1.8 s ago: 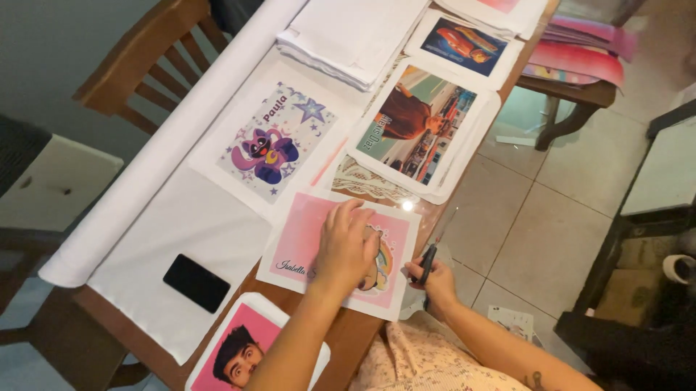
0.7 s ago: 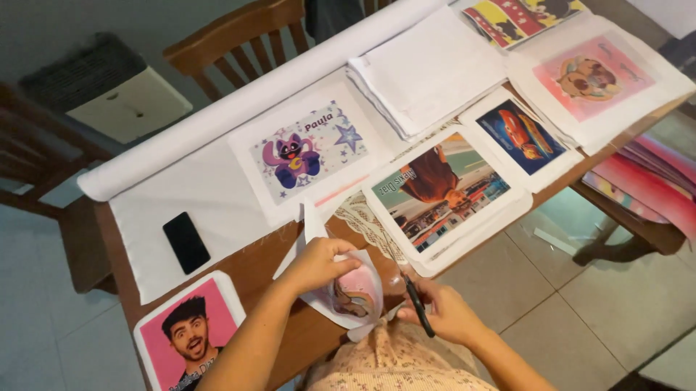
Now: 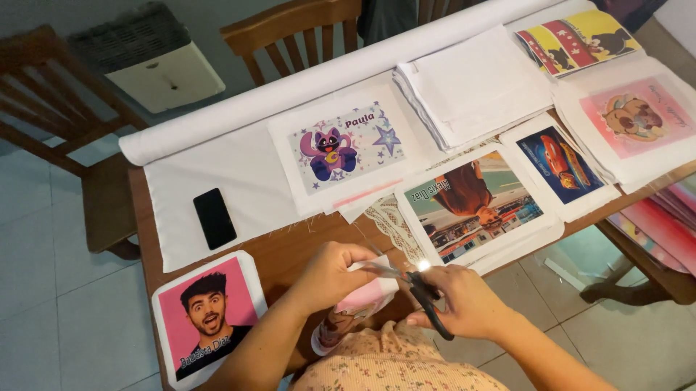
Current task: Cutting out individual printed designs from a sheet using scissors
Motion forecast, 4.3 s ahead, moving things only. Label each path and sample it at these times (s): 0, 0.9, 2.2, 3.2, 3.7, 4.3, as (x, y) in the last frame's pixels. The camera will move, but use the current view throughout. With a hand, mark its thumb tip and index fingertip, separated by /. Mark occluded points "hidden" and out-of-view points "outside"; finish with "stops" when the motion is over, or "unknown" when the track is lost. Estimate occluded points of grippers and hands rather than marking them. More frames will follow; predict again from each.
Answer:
black-handled scissors: (413, 282) (424, 284) (432, 288) (463, 272) (535, 252) (441, 287)
pink capybara fabric print: (359, 299) (353, 299) (362, 311) (390, 296) (394, 276) (344, 294)
left hand: (375, 272)/(386, 272) (377, 277)/(382, 281) (390, 296)/(378, 302) (357, 308)/(337, 304) (314, 263)/(318, 252) (366, 269)/(370, 273)
right hand: (407, 322)/(431, 300) (425, 315)/(457, 297) (435, 320)/(471, 298) (442, 289)/(456, 283) (496, 269)/(505, 276) (433, 322)/(455, 297)

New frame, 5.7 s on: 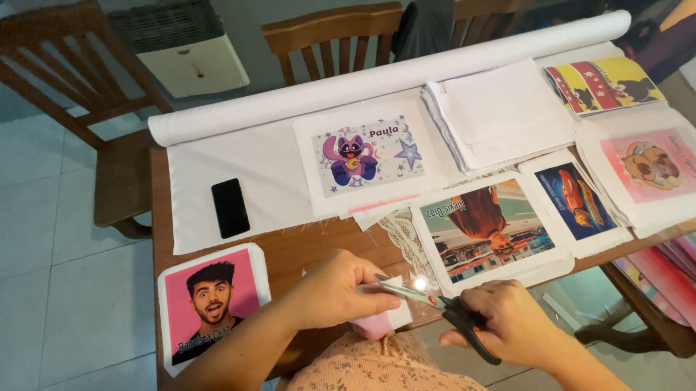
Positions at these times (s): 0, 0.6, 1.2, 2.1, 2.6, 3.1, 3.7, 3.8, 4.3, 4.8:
black-handled scissors: (444, 306) (444, 309) (449, 312) (447, 310) (445, 308) (445, 273) (492, 275) (466, 299) (425, 302) (433, 307)
pink capybara fabric print: (381, 315) (384, 319) (380, 324) (385, 331) (384, 334) (382, 319) (386, 282) (390, 287) (375, 318) (374, 324)
left hand: (397, 302)/(388, 307) (400, 303)/(402, 299) (396, 308)/(399, 302) (399, 313)/(395, 310) (405, 316)/(400, 310) (388, 327)/(391, 306) (347, 260)/(349, 255) (359, 265)/(361, 264) (389, 303)/(400, 294) (390, 303)/(397, 306)
right hand: (442, 342)/(482, 322) (440, 348)/(483, 327) (449, 352)/(491, 328) (449, 346)/(491, 323) (447, 339)/(486, 320) (422, 311)/(439, 308) (465, 301)/(473, 299) (452, 319)/(464, 316) (420, 350)/(452, 320) (432, 347)/(475, 326)

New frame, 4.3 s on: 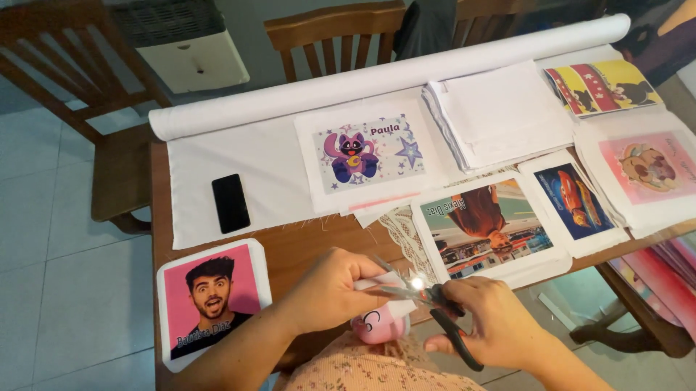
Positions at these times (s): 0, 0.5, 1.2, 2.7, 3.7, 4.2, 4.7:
black-handled scissors: (430, 300) (437, 305) (444, 308) (446, 313) (422, 282) (540, 250) (537, 266)
pink capybara fabric print: (381, 315) (381, 321) (382, 326) (383, 337) (383, 328) (409, 292) (401, 266)
left hand: (395, 300)/(406, 292) (396, 300)/(403, 303) (406, 308)/(404, 307) (405, 319)/(399, 320) (406, 320)/(401, 307) (333, 297)/(332, 298) (317, 238)/(317, 237)
right hand: (424, 348)/(456, 318) (436, 345)/(478, 324) (442, 355)/(482, 328) (450, 352)/(491, 329) (411, 321)/(429, 315) (503, 273)/(509, 261) (503, 285)/(508, 285)

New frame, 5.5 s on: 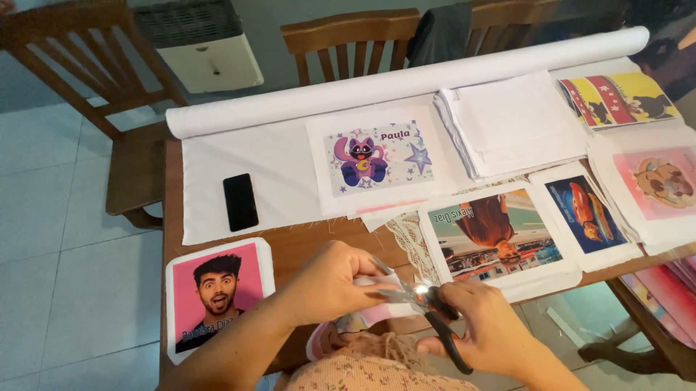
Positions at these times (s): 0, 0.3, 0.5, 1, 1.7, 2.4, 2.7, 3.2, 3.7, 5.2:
black-handled scissors: (424, 302) (433, 308) (440, 311) (445, 315) (451, 317) (442, 317) (443, 303) (427, 281) (509, 333) (598, 271)
pink capybara fabric print: (364, 313) (366, 317) (370, 320) (370, 330) (374, 336) (382, 340) (383, 339) (365, 314) (410, 326) (492, 243)
left hand: (399, 296)/(395, 292) (395, 301)/(404, 295) (397, 306)/(394, 308) (402, 314)/(393, 316) (405, 319)/(391, 321) (406, 324)/(393, 329) (388, 326)/(382, 329) (373, 293)/(374, 296) (385, 328)/(378, 322) (496, 237)/(486, 213)
right hand: (418, 349)/(450, 321) (427, 348)/(465, 327) (438, 350)/(480, 330) (445, 357)/(490, 334) (454, 351)/(498, 332) (445, 343)/(483, 330) (438, 340)/(473, 334) (424, 322)/(408, 302) (464, 340)/(467, 330) (581, 276)/(586, 285)

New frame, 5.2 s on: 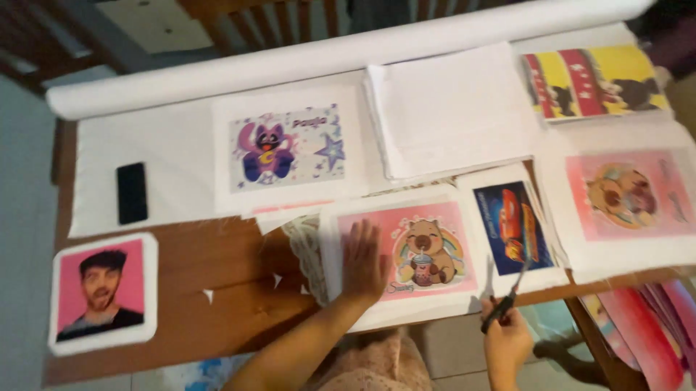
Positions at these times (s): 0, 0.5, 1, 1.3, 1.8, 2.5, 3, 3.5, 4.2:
black-handled scissors: (507, 300) (436, 275) (404, 278) (397, 270) (374, 291) (339, 284) (333, 284) (343, 284) (382, 258)
left hand: (388, 256)/(379, 229) (285, 248)/(267, 230) (164, 386)/outside (186, 285)/(178, 282) (229, 202)/(221, 201) (224, 199)/(220, 197) (221, 188)/(224, 189) (223, 192)/(229, 195) (222, 199)/(226, 204)
right hand: (487, 303)/(492, 312) (429, 287)/(434, 287) (402, 289)/(409, 290) (395, 284)/(406, 298) (373, 305)/(384, 319) (343, 302)/(349, 314) (336, 303)/(344, 315) (354, 305)/(362, 311) (396, 278)/(408, 269)

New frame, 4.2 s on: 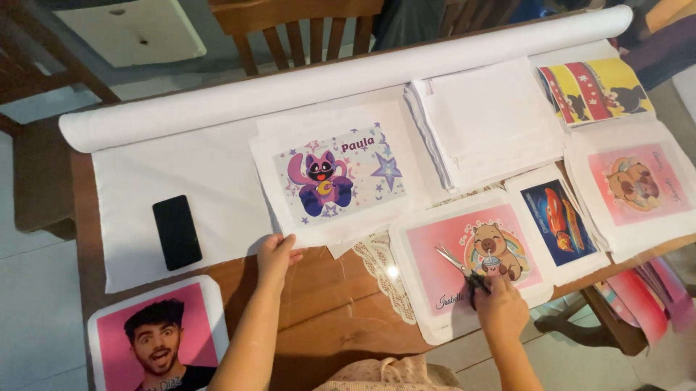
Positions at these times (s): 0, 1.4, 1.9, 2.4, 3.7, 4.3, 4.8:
Paula purple cat fabric print: (339, 175) (328, 271) (327, 269) (328, 270) stops
left hand: (292, 234)/(294, 238) (297, 358)/(291, 347) (305, 355)/(300, 338) (292, 359)/(297, 343) (267, 371)/(271, 371) stops
right hand: (474, 290)/(482, 279) (418, 290)/(422, 291) (435, 301)/(437, 298) (425, 299)/(431, 295) (426, 308)/(432, 304) (427, 305)/(430, 303) (421, 289)/(423, 294)

